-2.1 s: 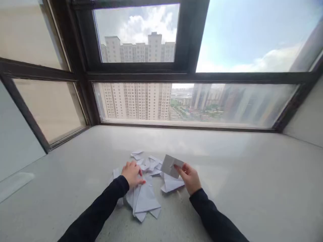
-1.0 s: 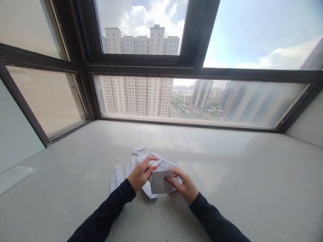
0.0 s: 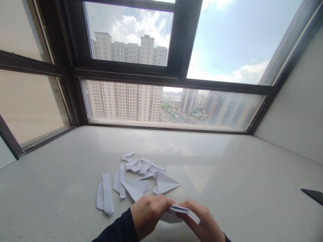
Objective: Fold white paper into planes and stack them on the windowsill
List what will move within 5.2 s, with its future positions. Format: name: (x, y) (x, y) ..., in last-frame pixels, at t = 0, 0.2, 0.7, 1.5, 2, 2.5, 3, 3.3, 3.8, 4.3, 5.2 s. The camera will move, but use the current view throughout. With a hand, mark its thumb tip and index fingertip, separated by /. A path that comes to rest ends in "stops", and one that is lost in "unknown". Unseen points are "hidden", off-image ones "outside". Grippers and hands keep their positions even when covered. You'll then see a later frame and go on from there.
square folded white paper: (177, 210) (180, 180) (184, 157) stops
pointed white paper plane: (166, 184) (166, 184) (166, 184) (163, 175) (158, 173) (158, 173) (159, 175) (161, 175) (174, 164) (176, 164) (162, 172)
pointed white paper plane: (135, 188) (135, 188) (135, 188) (135, 188) (145, 170) (151, 172) hidden hidden hidden hidden hidden
pointed white paper plane: (147, 176) (147, 176) (147, 176) (147, 176) (147, 176) (147, 176) (147, 176) (147, 176) (152, 169) (145, 157) (152, 173)
left hand: (167, 210)/(176, 208) (159, 194)/(165, 182) (159, 203)/(167, 195) (139, 177)/(136, 174) (145, 169)/(146, 167) (154, 179)/(156, 172) (156, 185)/(153, 172) (157, 187)/(157, 175) (146, 171)/(147, 167) (140, 161)/(139, 162) (149, 182)/(152, 169)
right hand: (176, 215)/(174, 218) (183, 180)/(179, 180) (187, 159)/(185, 158) (164, 171)/(168, 176) (158, 176)/(158, 178) (154, 181)/(154, 184) (157, 181)/(156, 186) (160, 177)/(158, 177) (176, 165)/(174, 163) (177, 164)/(175, 162) (167, 173)/(163, 171)

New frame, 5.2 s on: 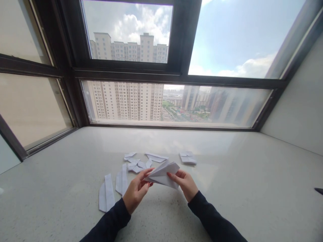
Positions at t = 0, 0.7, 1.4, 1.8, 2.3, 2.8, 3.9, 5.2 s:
pointed white paper plane: (165, 174) (164, 177) (195, 172) (198, 171) stops
long blunt white paper plane: (156, 158) (156, 158) (156, 158) (154, 157) (157, 170) (152, 175) (161, 173) (151, 179)
long blunt white paper plane: (122, 180) (122, 180) (122, 180) (122, 180) (119, 181) (140, 169) hidden hidden
long blunt white paper plane: (106, 194) (106, 194) (106, 194) (106, 194) (106, 194) (106, 194) (106, 205) hidden
left hand: (152, 184)/(154, 171) (154, 183)/(154, 171) (151, 186)/(155, 178) (145, 187)/(151, 184) (129, 172)/(121, 171) (145, 172)/(141, 166) (116, 194)/(109, 188) (147, 182)/(137, 158)
right hand: (170, 174)/(166, 172) (166, 178)/(164, 173) (201, 171)/(205, 168) (162, 162)/(165, 155) (166, 170)/(168, 166) (157, 180)/(158, 179) (162, 177)/(163, 180) (158, 185)/(156, 187)

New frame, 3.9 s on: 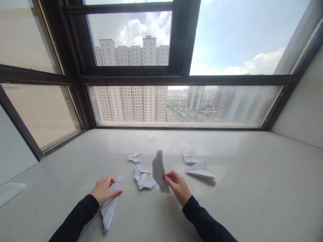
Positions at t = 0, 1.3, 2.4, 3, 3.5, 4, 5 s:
long blunt white paper plane: (160, 171) (152, 178) (205, 188) (205, 187) stops
white origami star: (134, 157) (134, 157) (134, 157) (134, 158) (151, 164) (160, 175) (158, 173)
white origami star: (141, 173) (141, 173) (141, 173) (141, 173) (141, 173) (140, 175) (140, 161)
left hand: (121, 192)/(114, 187) (149, 181)/(140, 158) (133, 164)/(132, 172) (133, 158)/(130, 156) (151, 165)/(146, 164) (140, 172)/(136, 170) (144, 164)/(141, 160)
right hand: (164, 177)/(165, 180) (160, 184)/(158, 187) (217, 188)/(219, 183) (217, 184)/(224, 178) (172, 176)/(174, 164) (163, 177)/(162, 179) (163, 177)/(164, 173)

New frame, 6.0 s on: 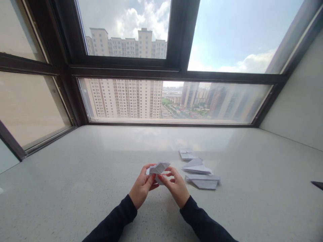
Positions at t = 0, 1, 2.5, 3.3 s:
white origami star: (159, 170) (159, 174) (208, 195) (210, 192)
left hand: (157, 176)/(156, 167) (154, 173)/(153, 172) (179, 210)/(179, 202) (161, 191)/(163, 181)
right hand: (160, 176)/(162, 170) (160, 179)/(162, 180) (212, 202)/(213, 196) (219, 198)/(218, 186)

